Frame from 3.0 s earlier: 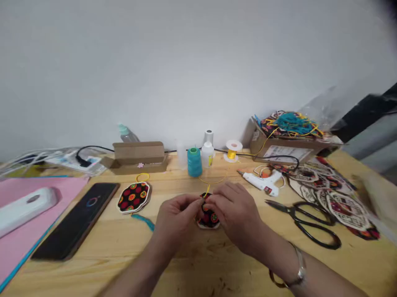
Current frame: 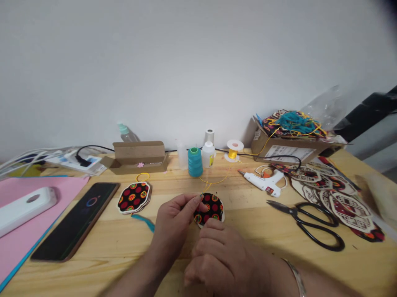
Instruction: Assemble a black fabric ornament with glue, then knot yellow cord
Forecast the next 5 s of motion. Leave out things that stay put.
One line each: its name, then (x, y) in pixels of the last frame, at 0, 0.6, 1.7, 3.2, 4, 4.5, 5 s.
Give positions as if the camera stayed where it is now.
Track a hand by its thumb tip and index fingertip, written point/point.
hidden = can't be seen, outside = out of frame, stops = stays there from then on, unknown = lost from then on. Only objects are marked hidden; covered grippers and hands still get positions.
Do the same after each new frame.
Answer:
teal tassel with yellow cord loop: (202, 196) (194, 212) (206, 194) (242, 173) (205, 200) (201, 209) (200, 210)
left hand: (201, 196)/(205, 205) (205, 207)/(210, 207) (205, 198)/(206, 207) (202, 207)/(200, 191) (209, 203)/(211, 211) (206, 201)/(208, 209) (207, 201)/(207, 206)
right hand: (195, 264)/(192, 280) (198, 267)/(191, 285) (217, 196)/(218, 209) (254, 167)/(252, 169) (208, 223)/(207, 228) (200, 241)/(206, 247) (199, 250)/(204, 257)

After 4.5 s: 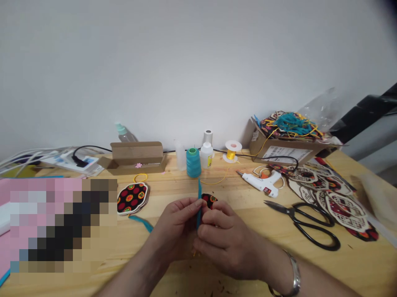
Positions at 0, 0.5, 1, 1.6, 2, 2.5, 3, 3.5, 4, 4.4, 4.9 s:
teal tassel with yellow cord loop: (199, 210) (198, 211) (200, 198) (208, 222) (216, 206) (214, 218) (205, 221) (209, 204) (200, 209) (204, 215) (209, 226)
black scissors: (302, 219) (302, 219) (302, 219) (302, 219) (302, 219) (302, 219) (302, 219) (304, 221) (304, 222) (273, 213) (232, 196)
left hand: (204, 202)/(206, 210) (205, 202)/(205, 206) (205, 202)/(206, 207) (205, 200)/(220, 215) (216, 222)/(221, 222) (220, 226)/(227, 225) (214, 209)/(220, 219) (209, 206)/(215, 212) (203, 199)/(212, 205) (201, 197)/(217, 209) (207, 202)/(224, 218)
right hand: (198, 242)/(204, 248) (197, 251)/(202, 258) (203, 236)/(200, 220) (214, 196)/(217, 201) (225, 181)/(231, 188) (213, 206)/(216, 211) (211, 204)/(213, 209) (251, 186)/(247, 181) (312, 226)/(301, 218) (245, 217)/(256, 217) (212, 202)/(222, 197)

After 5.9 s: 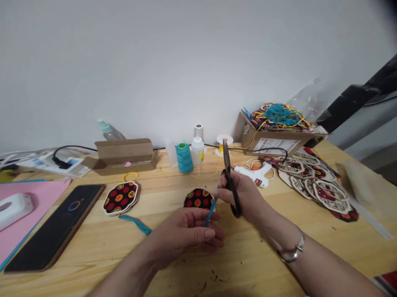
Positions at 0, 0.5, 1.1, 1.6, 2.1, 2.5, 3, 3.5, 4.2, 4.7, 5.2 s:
teal tassel with yellow cord loop: (210, 214) (204, 210) (192, 192) (183, 187) (193, 193) (193, 196) (193, 196) (191, 194) (181, 193) (167, 190) (179, 206)
black scissors: (230, 181) (220, 192) (232, 191) (231, 211) (223, 210) (222, 210) (221, 211) (220, 207) (265, 212) (307, 216) (307, 216)
small teal thread offcut: hidden hidden hidden hidden hidden hidden hidden (191, 185) (226, 191) hidden hidden
left hand: (215, 234)/(221, 220) (208, 207)/(212, 218) (194, 194)/(197, 199) (187, 188)/(189, 193) (198, 196)/(201, 199) (199, 199)/(204, 198) (197, 199)/(204, 199) (193, 197)/(197, 204) (181, 187)/(187, 194) (165, 185)/(172, 187) (152, 182)/(166, 181)
right hand: (212, 194)/(224, 187) (205, 203)/(214, 197) (214, 196)/(222, 192) (222, 223)/(237, 218) (210, 223)/(225, 219) (210, 222)/(225, 220) (206, 222)/(224, 222) (207, 210)/(225, 214) unknown

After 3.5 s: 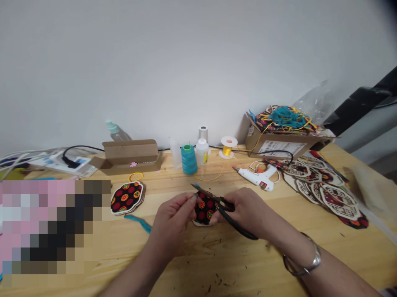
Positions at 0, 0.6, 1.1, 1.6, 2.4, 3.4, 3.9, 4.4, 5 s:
teal tassel with yellow cord loop: (197, 196) (185, 196) (170, 192) (183, 208) (206, 200) (188, 197) (186, 197) (188, 187) (179, 189)
black scissors: (225, 210) (271, 215) (316, 221) stops
small teal thread offcut: (197, 186) (231, 194) hidden hidden hidden (232, 193) (252, 214) (291, 254) hidden
left hand: (199, 199)/(202, 206) (187, 188)/(193, 195) (171, 186)/(178, 188) (159, 183)/(173, 182) (206, 208)/(213, 204) (191, 192)/(194, 191) (189, 190)/(193, 191) (188, 190)/(192, 190) (176, 193)/(180, 194)

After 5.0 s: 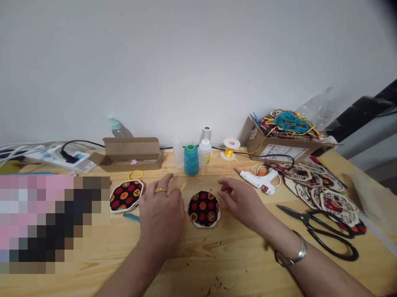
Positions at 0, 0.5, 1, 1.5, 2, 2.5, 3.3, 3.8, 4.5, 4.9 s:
teal tassel with yellow cord loop: (182, 189) (179, 188) (170, 208) stops
black patterned fabric ornament: (204, 209) (204, 209) (208, 210) (211, 205) (211, 209) (212, 213) (207, 206) (206, 205) (208, 207) (209, 208)
left hand: (179, 193)/(182, 194) (183, 202)/(188, 184) (195, 201)/(194, 187) (203, 199)/(196, 184) (213, 206)/(216, 202) (215, 210)/(217, 205) (209, 203)/(212, 196) (211, 202)/(213, 195) (212, 206)/(216, 201) (212, 207)/(217, 199)
right hand: (222, 193)/(219, 184) (228, 195)/(219, 186) (226, 197)/(219, 189) (218, 194)/(217, 197) (217, 198)/(216, 201) (224, 194)/(219, 194) (224, 193)/(221, 196) (223, 198)/(222, 203) (223, 198)/(219, 200) (229, 189)/(228, 196)

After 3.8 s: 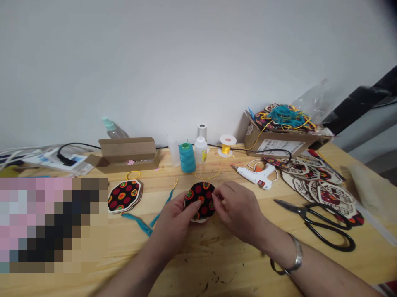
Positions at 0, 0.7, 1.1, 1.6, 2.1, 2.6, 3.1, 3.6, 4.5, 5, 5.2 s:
black patterned fabric ornament: (200, 202) (203, 204) (203, 205) (215, 217) (202, 203) (203, 204) (195, 195) (196, 188) (206, 196) stops
left hand: (205, 199)/(208, 192) (206, 203)/(211, 198) (207, 203)/(212, 196) (217, 216)/(225, 205) (204, 201)/(208, 193) (206, 202)/(208, 197) (196, 193)/(199, 186) (198, 199)/(200, 188) (200, 195)/(206, 195) (204, 200)/(206, 197) (204, 200)/(206, 198)
right hand: (217, 195)/(217, 199) (218, 195)/(215, 197) (224, 186)/(223, 192) (214, 191)/(215, 195) (228, 175)/(231, 184) (212, 201)/(212, 205) (211, 293)/(221, 293) (197, 265)/(186, 203) (214, 186)/(217, 193) (220, 175)/(221, 193) (217, 180)/(215, 193)

